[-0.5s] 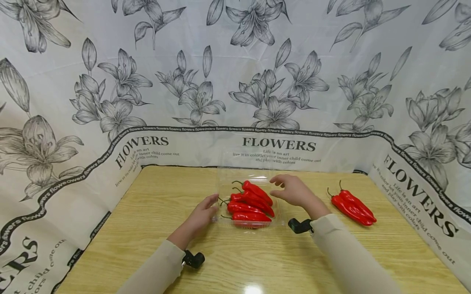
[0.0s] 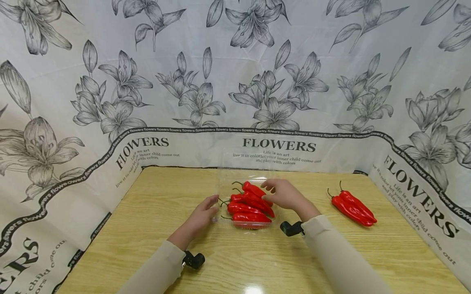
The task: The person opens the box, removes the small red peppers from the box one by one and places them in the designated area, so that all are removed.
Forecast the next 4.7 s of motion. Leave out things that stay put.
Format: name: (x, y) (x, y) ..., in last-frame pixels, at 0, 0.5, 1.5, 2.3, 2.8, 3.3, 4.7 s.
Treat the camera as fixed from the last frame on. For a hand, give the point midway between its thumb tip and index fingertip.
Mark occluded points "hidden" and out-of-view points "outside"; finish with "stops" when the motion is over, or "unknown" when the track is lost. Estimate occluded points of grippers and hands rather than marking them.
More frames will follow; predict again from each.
red chili pepper: (259, 204) (259, 204) (256, 204) (257, 203) (258, 201) (259, 197) (285, 191)
right hand: (269, 192) (264, 195) (263, 202) (265, 201) (266, 200) (266, 196) (292, 189)

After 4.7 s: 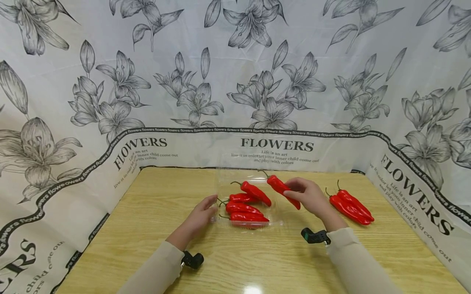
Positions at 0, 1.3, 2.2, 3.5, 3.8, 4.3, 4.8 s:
red chili pepper: (283, 190) (323, 195) (341, 196) (352, 202) (352, 202) (353, 203) (354, 206)
right hand: (290, 189) (328, 192) (348, 195) (358, 201) (359, 201) (359, 203) (360, 205)

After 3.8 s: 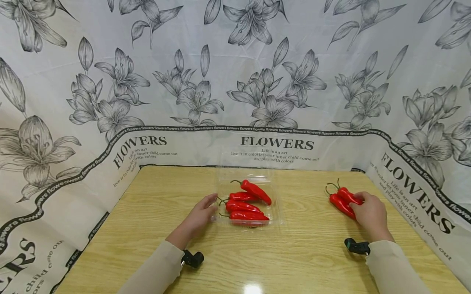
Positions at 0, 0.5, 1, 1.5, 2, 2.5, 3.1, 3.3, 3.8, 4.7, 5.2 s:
red chili pepper: (352, 201) (354, 202) (355, 205) (356, 207) (358, 209) stops
right hand: (359, 200) (360, 202) (360, 203) (349, 197) (331, 190) (312, 183) (296, 178) (291, 177) (279, 178) (267, 186) (263, 189)

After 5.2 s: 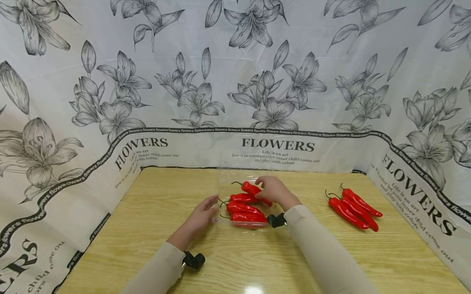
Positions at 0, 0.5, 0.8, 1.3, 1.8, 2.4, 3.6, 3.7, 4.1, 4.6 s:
red chili pepper: (256, 192) (255, 192) (255, 192) (256, 190) (257, 184) (265, 181) (305, 186) (309, 186) (324, 189) (338, 191)
right hand: (263, 190) (261, 192) (261, 193) (262, 188) (262, 181) (270, 178) (310, 183) (314, 183) (328, 186) (342, 190)

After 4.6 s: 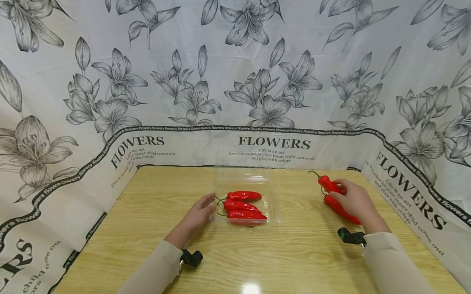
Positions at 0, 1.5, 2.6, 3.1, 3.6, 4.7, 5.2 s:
red chili pepper: (333, 188) (347, 199) (348, 201) stops
right hand: (337, 186) (351, 199) (351, 201) (340, 193) (324, 188) (285, 192) (269, 200)

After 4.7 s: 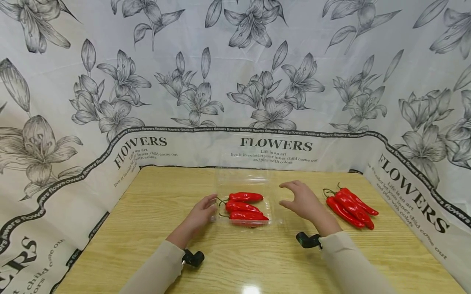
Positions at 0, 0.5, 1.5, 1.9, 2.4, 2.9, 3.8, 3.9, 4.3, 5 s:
red chili pepper: (248, 216) (248, 216) (248, 216) (247, 215) (246, 216) (246, 215) (248, 209) (248, 208) (252, 200) (270, 195)
right hand: (286, 193) (271, 201) (257, 213) (254, 215) (252, 216) (253, 216) (254, 208) (254, 207) (258, 201) (276, 195)

